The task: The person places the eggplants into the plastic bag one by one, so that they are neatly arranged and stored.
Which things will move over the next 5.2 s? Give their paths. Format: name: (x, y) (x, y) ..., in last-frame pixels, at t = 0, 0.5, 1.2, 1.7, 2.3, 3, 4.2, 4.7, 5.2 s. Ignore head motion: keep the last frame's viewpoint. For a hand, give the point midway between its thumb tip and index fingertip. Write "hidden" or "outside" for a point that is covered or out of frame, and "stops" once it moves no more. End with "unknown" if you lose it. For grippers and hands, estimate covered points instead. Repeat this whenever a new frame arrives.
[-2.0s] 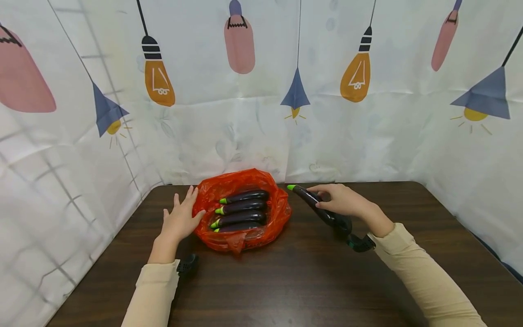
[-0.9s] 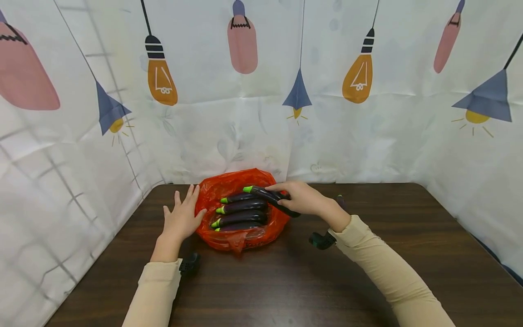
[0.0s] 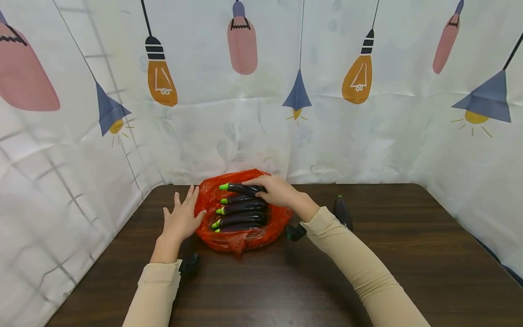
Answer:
right hand: (241, 191) (237, 190) (233, 188) (234, 187) (235, 186) (235, 185) (245, 182) stops

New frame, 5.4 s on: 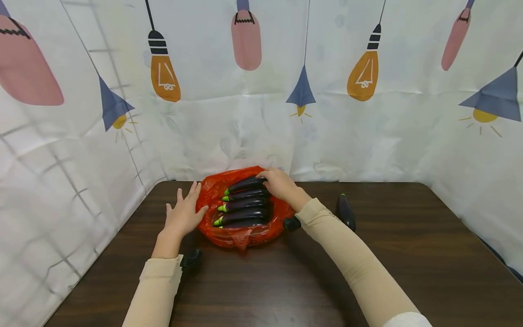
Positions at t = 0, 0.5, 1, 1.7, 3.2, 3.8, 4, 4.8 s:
right hand: (252, 182) (257, 183) (268, 192) (290, 197) (336, 201) (341, 203) stops

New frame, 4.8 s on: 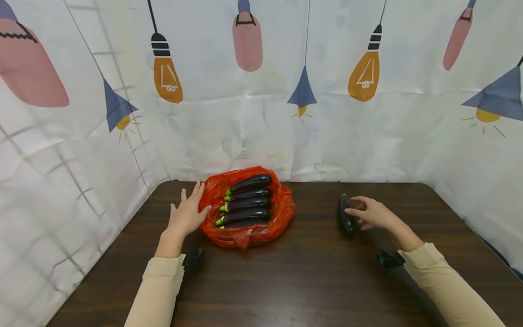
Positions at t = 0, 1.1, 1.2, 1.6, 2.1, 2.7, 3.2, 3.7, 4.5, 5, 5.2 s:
dark purple eggplant with green stem: (346, 215) (346, 214) (346, 214) (345, 211) (334, 207) (318, 205) (302, 205) (288, 202) (268, 189) (257, 184) (254, 183)
right hand: (343, 207) (341, 208) (341, 208) (338, 205) (327, 202) (311, 200) (295, 201) (282, 200) (261, 192) (253, 188) (251, 187)

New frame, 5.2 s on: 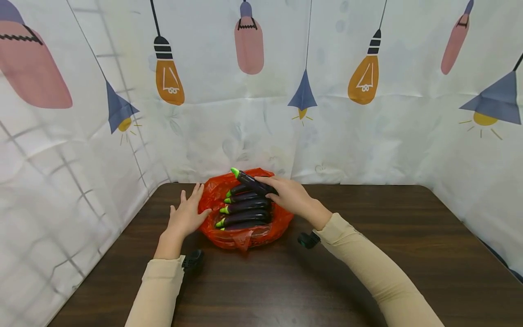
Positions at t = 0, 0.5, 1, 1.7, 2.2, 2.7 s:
dark purple eggplant with green stem: (256, 184) (250, 184) (248, 188) (248, 192) (249, 195) hidden

